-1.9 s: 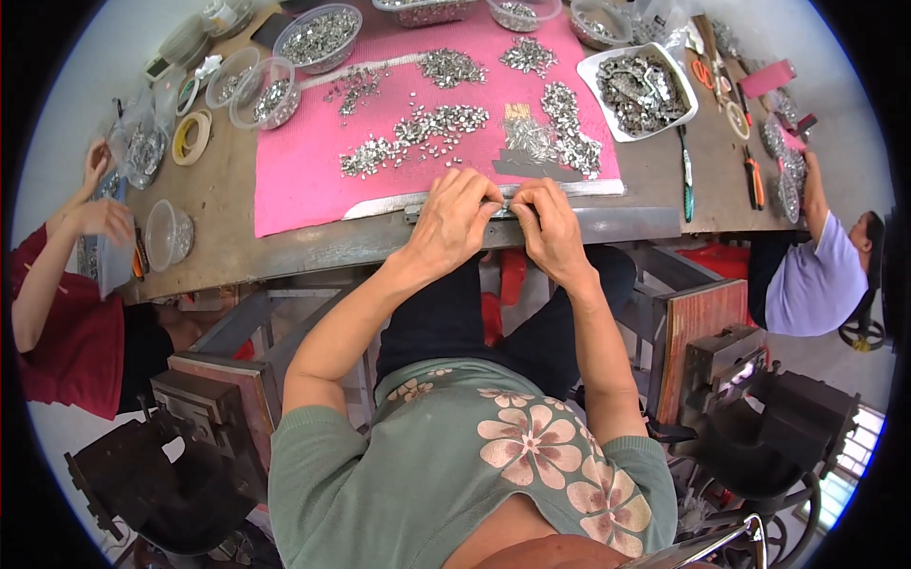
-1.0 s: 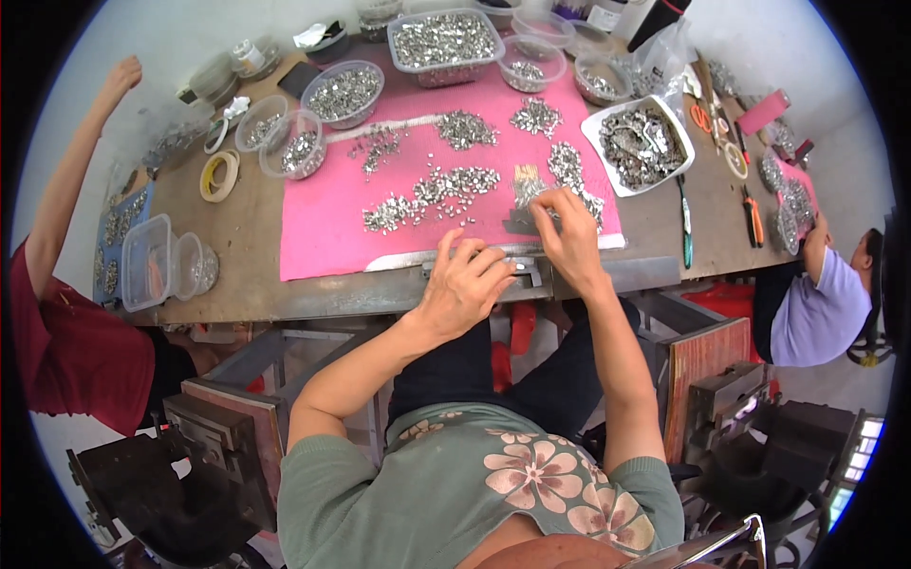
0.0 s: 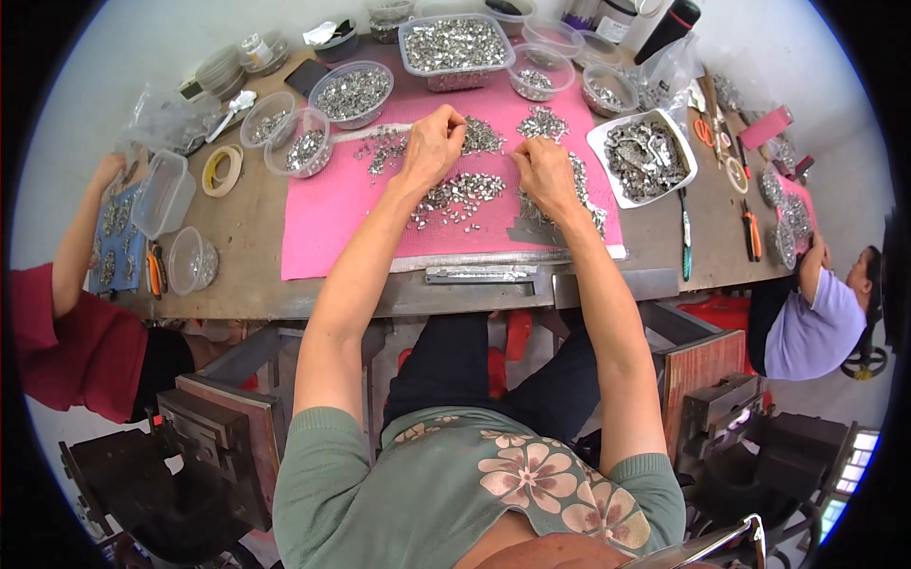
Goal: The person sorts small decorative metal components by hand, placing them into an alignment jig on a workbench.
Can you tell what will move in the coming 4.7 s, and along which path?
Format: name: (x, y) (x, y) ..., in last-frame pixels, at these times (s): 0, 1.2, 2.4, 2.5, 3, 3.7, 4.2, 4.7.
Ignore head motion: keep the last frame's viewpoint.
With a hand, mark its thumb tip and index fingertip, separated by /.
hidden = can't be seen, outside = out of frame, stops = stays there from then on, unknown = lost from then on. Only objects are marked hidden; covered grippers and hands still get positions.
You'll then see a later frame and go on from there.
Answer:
left hand: (462, 128)/(461, 125) (494, 233)/(494, 228) (495, 265)/(495, 261) (495, 266)/(496, 262) (500, 278)/(497, 268) (496, 282)/(501, 252) (518, 229)/(517, 222) (517, 224)/(514, 218)
right hand: (513, 157)/(520, 157) (513, 270)/(517, 264) (553, 244)/(555, 236) (552, 248)/(553, 242) (541, 265)/(542, 261) (521, 269)/(524, 266) (532, 273)/(531, 263) (546, 234)/(553, 230)

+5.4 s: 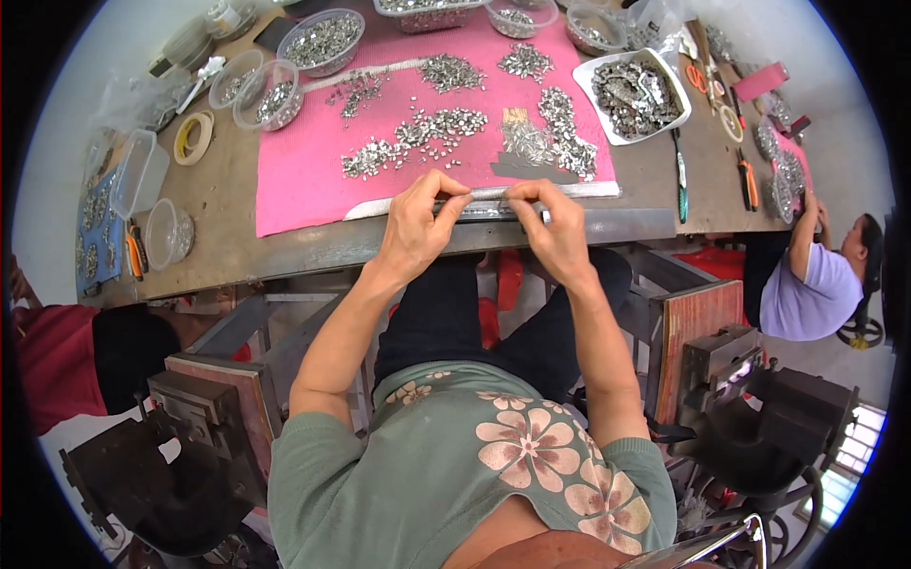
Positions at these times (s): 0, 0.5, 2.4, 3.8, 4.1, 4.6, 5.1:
long metal alignment jig: (473, 212) (468, 212) (464, 210) (450, 213) (450, 213) (450, 213) (443, 218)
left hand: (463, 196)/(460, 190) (470, 200)/(470, 196) (489, 213)/(489, 204) (419, 167)/(414, 160) (423, 174)/(423, 169) (425, 193)/(425, 186) (434, 211)/(430, 203)
right hand: (517, 201)/(516, 195) (504, 207)/(506, 202) (513, 204)/(513, 197) (439, 185)/(440, 177) (448, 185)/(447, 181) (457, 192)/(462, 185) (453, 212)/(452, 204)

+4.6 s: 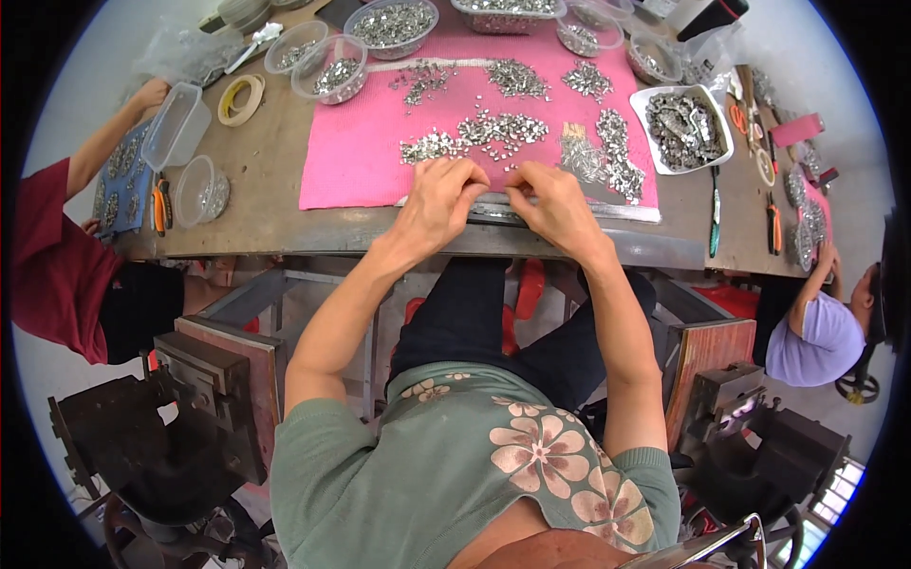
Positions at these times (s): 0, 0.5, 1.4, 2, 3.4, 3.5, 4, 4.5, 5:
long metal alignment jig: (501, 215) (497, 218) (522, 216) (525, 219) (506, 216) stops
left hand: (480, 191)/(480, 184) (485, 211)/(483, 202) (405, 117)/(408, 99) (430, 92)/(426, 74) (476, 174)/(471, 167) (477, 177)/(470, 170) (474, 182)/(472, 175) (472, 187)/(471, 182) (490, 203)/(487, 197)
right hand: (510, 195)/(516, 189) (504, 214)/(506, 206) (564, 212)/(565, 196) (575, 206)/(575, 199) (496, 178)/(508, 172) (503, 181)/(514, 176) (520, 186)/(522, 183) (515, 215)/(518, 209) (499, 172)/(505, 168)

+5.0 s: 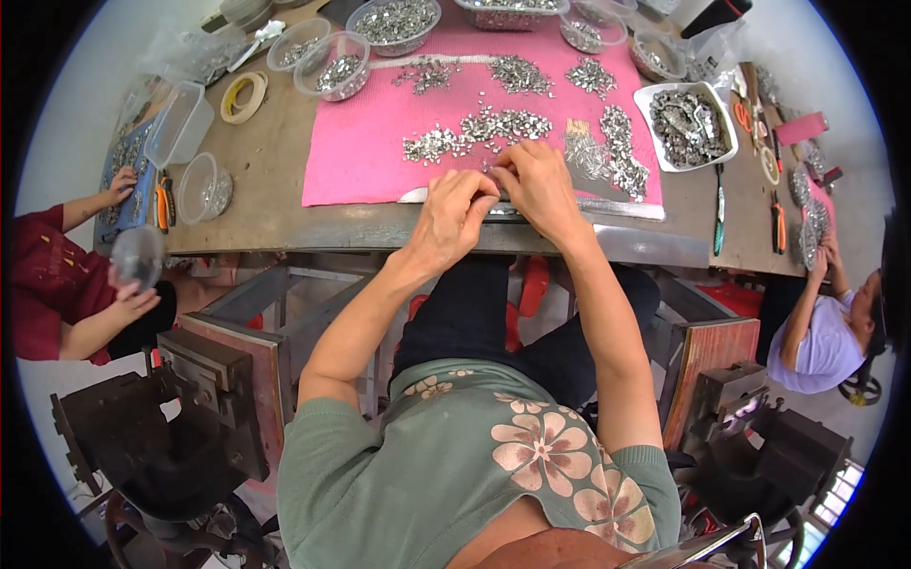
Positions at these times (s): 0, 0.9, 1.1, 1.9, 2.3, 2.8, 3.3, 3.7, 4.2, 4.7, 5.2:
left hand: (490, 200)/(487, 194) (497, 213)/(496, 206) (471, 162)/(463, 156) (467, 158)/(466, 154) (460, 149)/(458, 144) (462, 160)/(459, 155) (462, 165)/(461, 157) (458, 165)/(462, 159) (454, 160)/(454, 155) (487, 187)/(484, 183) (513, 208)/(513, 204)
right hand: (499, 168)/(505, 164) (515, 182)/(518, 176) (521, 186)/(524, 182) (518, 207)/(521, 201) (491, 166)/(500, 164) (516, 179)/(521, 175) (536, 209)/(539, 204) (533, 214)/(535, 208) (486, 162)/(491, 157) (537, 178)/(543, 176) (539, 179)/(544, 174)

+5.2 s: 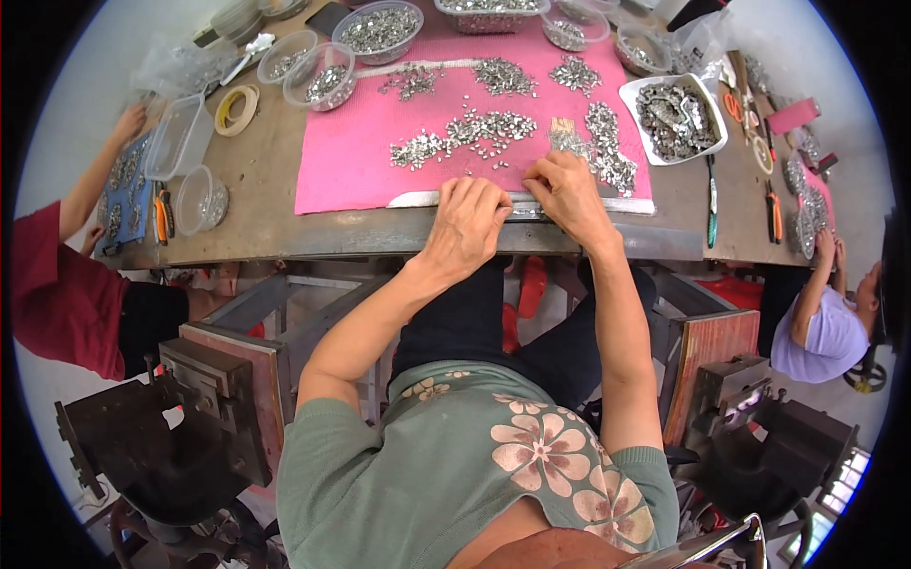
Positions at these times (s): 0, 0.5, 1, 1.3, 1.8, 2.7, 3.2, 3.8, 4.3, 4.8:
long metal alignment jig: (507, 212) (510, 212) (504, 214) (503, 213) (524, 213) (532, 210) (524, 208) (514, 205) (666, 274) (722, 390)
left hand: (503, 209)/(503, 205) (504, 217)/(504, 208) (458, 174)/(452, 166) (470, 170)/(466, 162) (488, 180)/(488, 176) (517, 209)/(516, 200) (520, 217)/(522, 207) (473, 218)/(462, 191) (632, 237)/(647, 221) (739, 364)/(749, 363)
right hand: (529, 180)/(534, 175) (534, 204)/(539, 198) (530, 212)/(533, 205) (529, 215)/(530, 207) (558, 198)/(557, 194) (560, 198)/(556, 194) (562, 198)/(560, 196) (570, 236)/(574, 198) (670, 332)/(702, 316) (693, 399)/(707, 420)

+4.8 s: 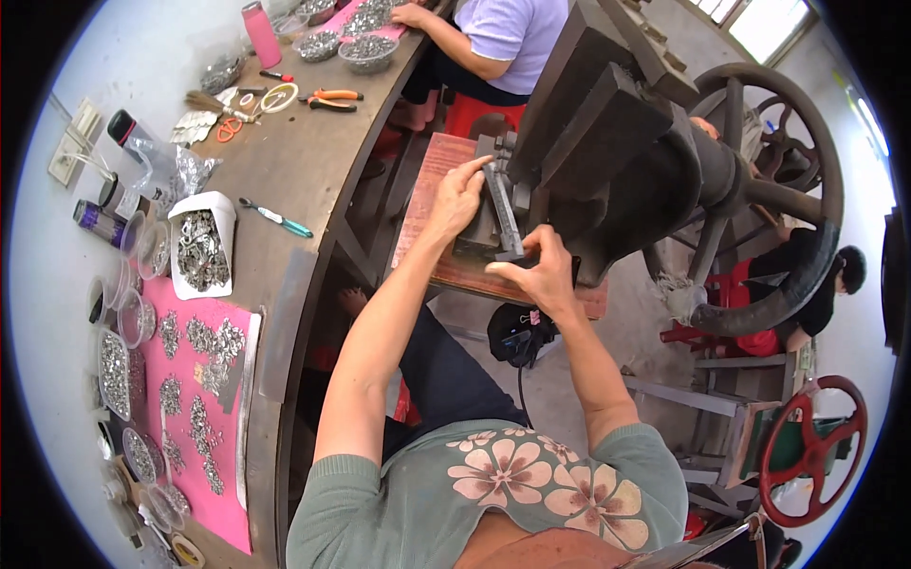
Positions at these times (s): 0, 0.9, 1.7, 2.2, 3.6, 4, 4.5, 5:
long metal alignment jig: (503, 211) (506, 206) (514, 197) (509, 198) (305, 360) (260, 419) stops
dark iron press handwheel: (743, 188) (746, 181) (743, 189) (738, 188) (706, 248) stops
left hand: (481, 176)/(487, 158) (519, 263)/(493, 189) (532, 248)/(511, 177) (530, 247)/(511, 176) (311, 373)/(290, 366) (268, 438)/(251, 435) (263, 435)/(248, 425) (266, 426)/(249, 423)
right hand: (490, 267)/(527, 245) (759, 275)/(766, 280) (784, 260)/(792, 265) (773, 273)/(800, 275) (348, 336)/(323, 307) (276, 381)/(253, 382) (281, 397)/(243, 384) (274, 400)/(234, 378)

